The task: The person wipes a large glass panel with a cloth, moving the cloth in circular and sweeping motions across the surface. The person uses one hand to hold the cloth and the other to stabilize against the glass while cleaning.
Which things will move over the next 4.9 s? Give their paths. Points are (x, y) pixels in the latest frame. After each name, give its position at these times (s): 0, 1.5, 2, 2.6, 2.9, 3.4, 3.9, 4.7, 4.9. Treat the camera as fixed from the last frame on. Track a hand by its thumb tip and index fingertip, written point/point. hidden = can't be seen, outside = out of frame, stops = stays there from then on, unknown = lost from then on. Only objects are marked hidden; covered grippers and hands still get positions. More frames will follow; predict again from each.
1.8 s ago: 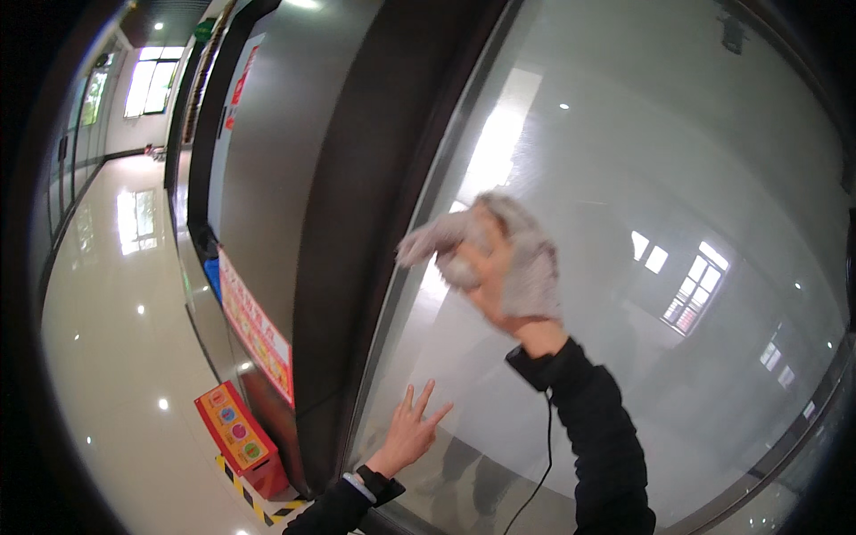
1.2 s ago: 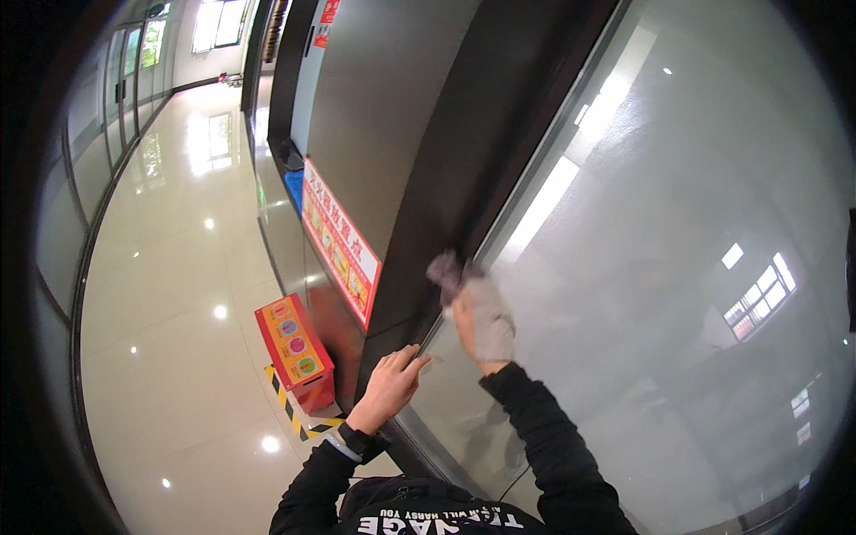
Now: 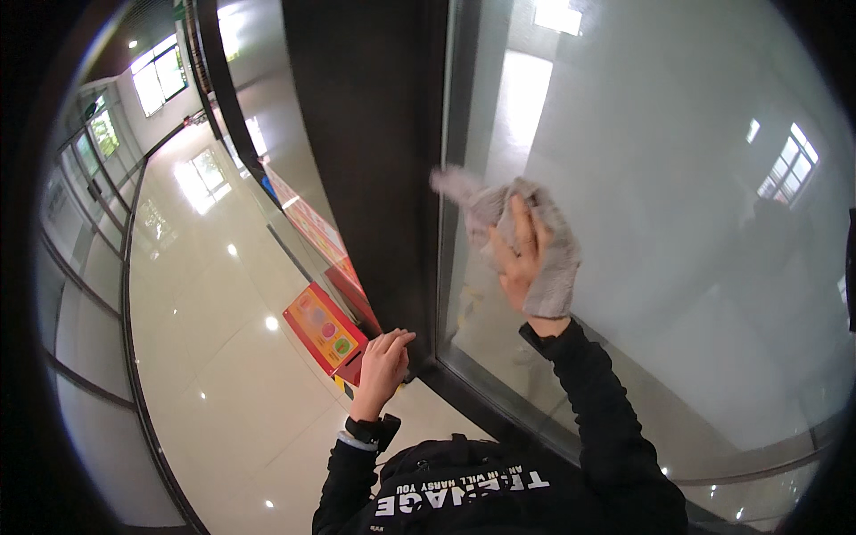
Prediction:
pinkish-gray cleaning cloth: (523, 238) (684, 374) (726, 436) (737, 460) (748, 470) (740, 476) hidden hidden hidden
left hand: (404, 352)/(411, 336) (476, 312)/(493, 286) (573, 337)/(594, 320) (672, 383)/(698, 384) (687, 394)/(710, 386) (696, 397)/(717, 383) (690, 399)/(709, 382) stops
right hand: (507, 258)/(497, 239) (648, 356)/(676, 357) (713, 414)/(738, 424) (733, 453)/(749, 467) (745, 456)/(756, 468) (738, 464)/(740, 481) unknown

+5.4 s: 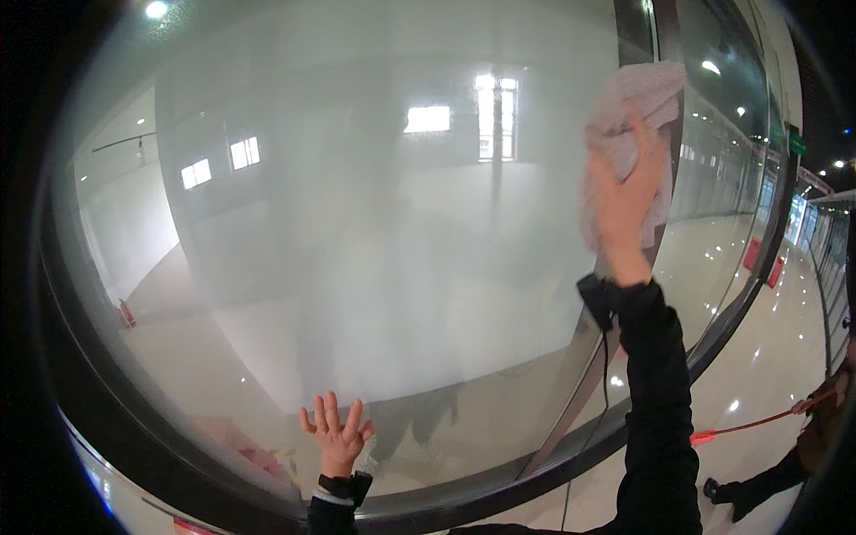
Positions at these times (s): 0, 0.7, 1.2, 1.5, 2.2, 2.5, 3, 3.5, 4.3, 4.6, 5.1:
pinkish-gray cleaning cloth: (630, 150) (594, 286) (597, 329) (563, 383) (498, 375) (436, 427) (384, 382) (301, 418) (211, 424) (184, 406) (221, 420)
left hand: (369, 419)/(355, 398) (364, 408)/(352, 385) (366, 406)/(353, 382) (368, 407)/(357, 382) (370, 399)/(371, 373) (355, 415)/(370, 395) (322, 511)/(314, 491) (298, 512)/(291, 497) (228, 432)/(191, 419) (186, 406)/(160, 392) (232, 419)/(214, 406)
right hand: (590, 160)/(620, 111) (541, 311)/(568, 272) (564, 337)/(608, 318) (557, 370)/(583, 361) (472, 396)/(485, 364) (423, 446)/(414, 425) (352, 405)/(346, 391) (306, 432)/(285, 431) (236, 453)/(211, 438) (273, 420)/(255, 406) (318, 390)/(313, 360)

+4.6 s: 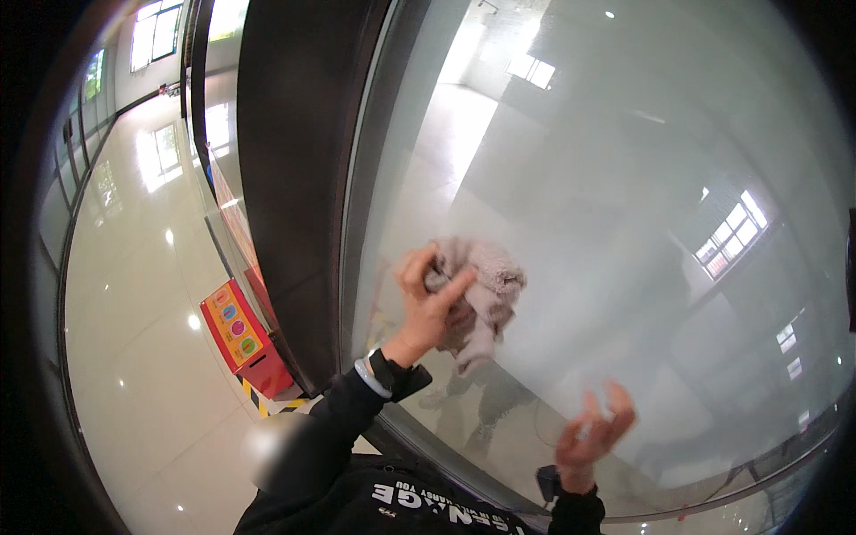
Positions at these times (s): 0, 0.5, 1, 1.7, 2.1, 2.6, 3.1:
pinkish-gray cleaning cloth: (469, 298) (494, 344) (379, 304) (382, 243) (526, 190) (414, 42) (502, 172)
left hand: (460, 293)/(460, 263) (504, 352)/(512, 333) (388, 285)/(365, 274) (389, 232)/(362, 212) (549, 200)/(575, 180) (456, 17)/outside (507, 176)/(533, 154)
right hand: (587, 413)/(591, 394) (624, 413)/(655, 400) (627, 418)/(655, 402) (623, 416)/(652, 402) (616, 419)/(643, 404) (610, 420)/(635, 404) (609, 421)/(635, 405)

